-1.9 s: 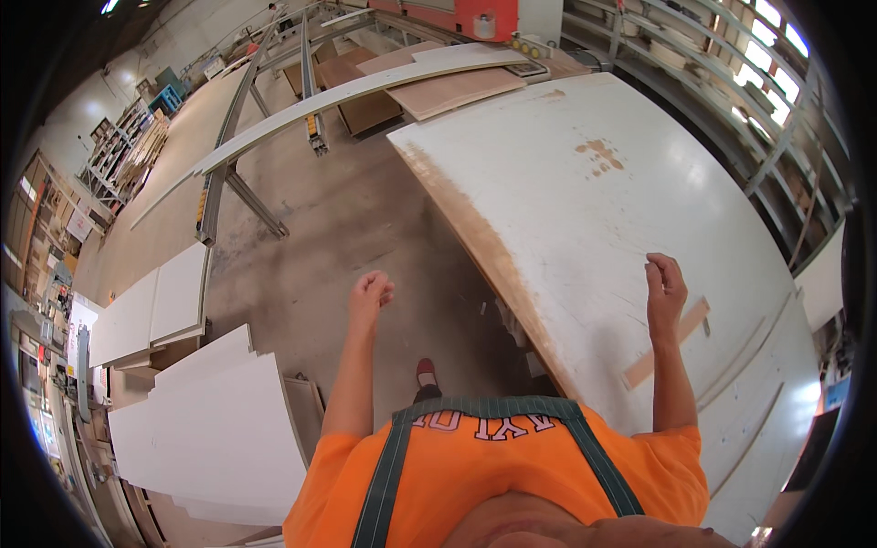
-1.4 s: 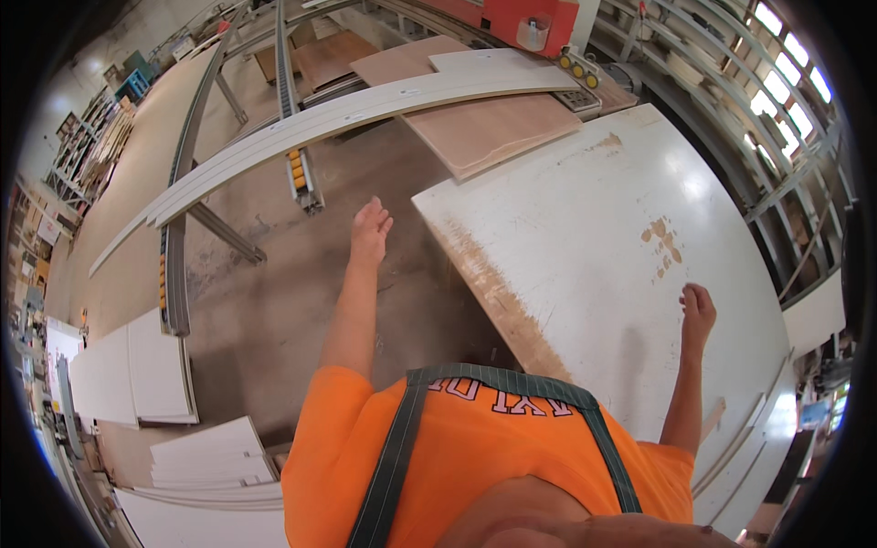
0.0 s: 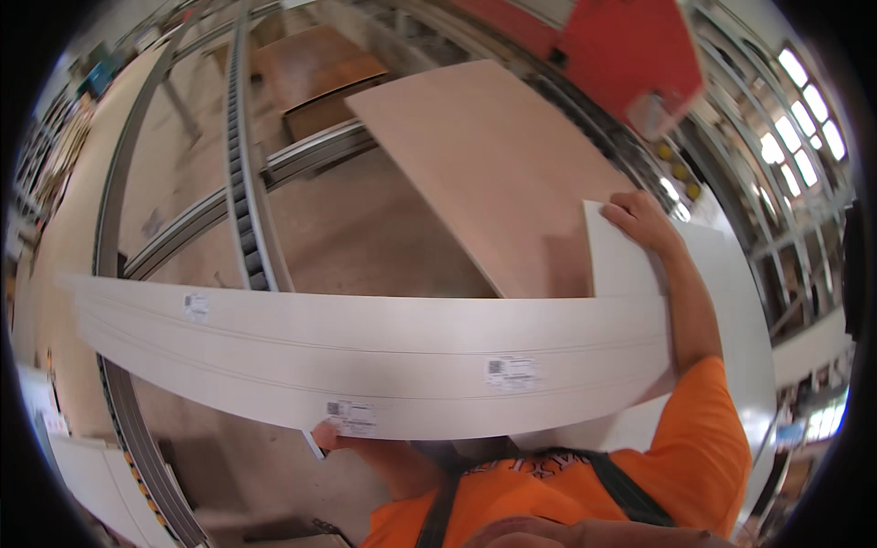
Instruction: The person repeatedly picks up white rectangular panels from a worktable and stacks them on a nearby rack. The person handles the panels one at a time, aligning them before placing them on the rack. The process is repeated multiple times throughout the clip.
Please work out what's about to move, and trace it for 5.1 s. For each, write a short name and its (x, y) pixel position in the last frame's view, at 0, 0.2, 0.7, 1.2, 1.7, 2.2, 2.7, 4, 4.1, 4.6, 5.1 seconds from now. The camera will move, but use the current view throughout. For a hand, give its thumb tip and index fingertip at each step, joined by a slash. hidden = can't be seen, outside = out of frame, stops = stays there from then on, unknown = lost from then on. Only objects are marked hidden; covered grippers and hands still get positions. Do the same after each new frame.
long narrow white strip: (370, 323) (487, 394) (698, 516) hidden (736, 495) (706, 483) (676, 527) outside outside outside (665, 538)
long narrow white strip: (370, 374) (442, 422) (632, 521) (745, 472) (692, 451) (654, 446) (612, 477) (612, 477) (612, 477) (612, 477) (627, 490)
long narrow white strip: (370, 418) (427, 465) outside (727, 488) (687, 452) (650, 441) (607, 475) (607, 475) (607, 475) (607, 475) (619, 489)
short white rectangular panel: (626, 267) (675, 367) (718, 537) outside outside outside outside outside outside outside outside
wooden stick with white edge: (705, 531) (705, 531) (705, 531) (705, 531) (705, 531) (705, 531) hidden outside outside outside outside
left hand: (318, 401)/(312, 360) (314, 392)/(309, 361) (712, 433)/(712, 385) (799, 447)/(802, 437) (732, 433)/(735, 436) (728, 388)/(714, 393) (676, 515)/(692, 505) (662, 542)/(677, 535) (659, 547)/(674, 541) (661, 546)/(676, 538) (680, 489)/(695, 461)
right hand: (607, 209)/(619, 216) (685, 286)/(688, 287) (768, 505)/(760, 490) outside outside (677, 532)/(666, 544) (688, 540)/(686, 541) outside outside outside outside

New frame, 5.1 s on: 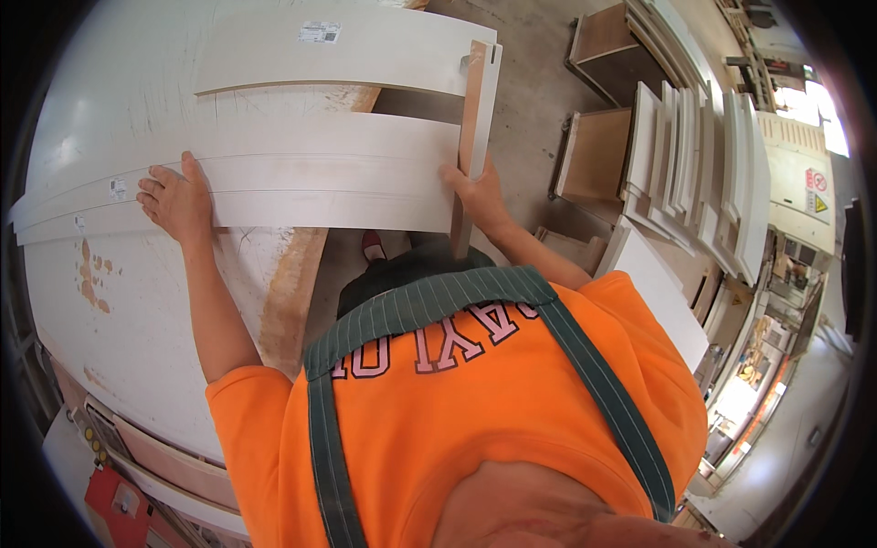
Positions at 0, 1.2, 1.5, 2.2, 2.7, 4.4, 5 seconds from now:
long narrow white strip: (254, 136) (267, 140) (266, 127) (244, 94) (244, 94) (245, 107) (257, 18)
long narrow white strip: (254, 173) (268, 178) (256, 179) (256, 181) (250, 156) (235, 142) (241, 50)
long narrow white strip: (254, 210) (269, 224) (252, 222) (252, 223) (252, 213) (228, 171) (239, 71)
short white rectangular panel: (349, 48) (349, 48) (349, 48) (349, 48) (349, 48) outside outside
wooden stick with white edge: (474, 148) (522, 227) (615, 133) (572, 176) (469, 225) outside outside
left hand: (188, 157)/(149, 171) (199, 160)/(162, 160) (204, 150)/(158, 148) (230, 126)/(170, 125) (203, 154)/(153, 167) (165, 124)/(144, 122) (197, 15)/(169, 24)
right hand: (444, 168)/(456, 157) (552, 256)/(552, 238) (620, 203)/(621, 170) (510, 207)/(513, 193) (514, 248)/(501, 231) (480, 39)/(474, 35) outside

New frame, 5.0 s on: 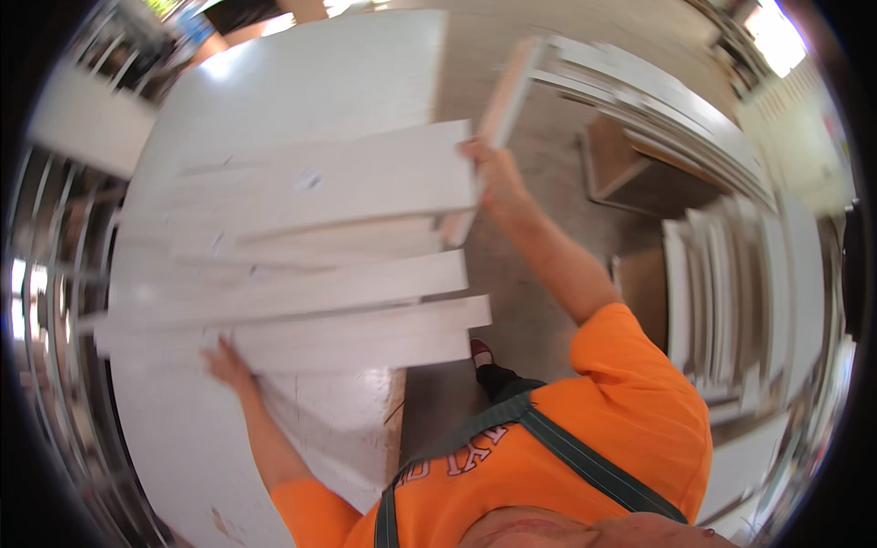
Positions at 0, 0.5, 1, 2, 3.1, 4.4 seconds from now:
long narrow white strip: (281, 295) (289, 204) (172, 225) stops
long narrow white strip: (281, 329) (296, 229) (181, 239) stops
long narrow white strip: (288, 353) (301, 246) (198, 248) stops
short white rectangular panel: (343, 181) (344, 75) (244, 217) stops
wooden stick with white edge: (493, 137) (447, 67) (254, 321) (249, 433) stops
medium white rectangular panel: hidden outside outside outside (314, 483) (249, 221)
left hand: (225, 338)/(205, 342) (249, 276)/(213, 289) outside outside outside (330, 494)/(336, 484)
right hand: (463, 145)/(458, 146) (433, 68)/(436, 75) (281, 303)/(276, 278) outside (374, 438)/(377, 402) (332, 145)/(347, 148)

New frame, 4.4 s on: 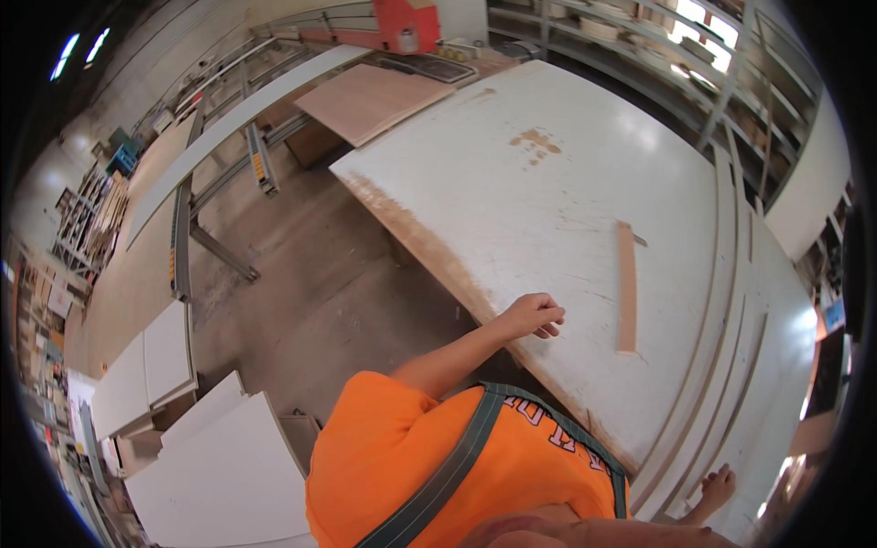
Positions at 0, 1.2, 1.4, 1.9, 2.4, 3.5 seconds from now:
large long white panel: (226, 126) (226, 126) (226, 126) (269, 115) (302, 124) (232, 203)
left hand: (560, 311)/(556, 317) (250, 231)/(255, 236) (236, 226)/(244, 232) (228, 214)/(238, 216) (221, 247)/(227, 245) (187, 306)/(190, 305)
right hand: (725, 462)/(715, 469) (422, 140)/(427, 144) (410, 139)/(417, 142) (418, 117)/(423, 124) (496, 96)/(509, 92) (466, 81)/(486, 88)

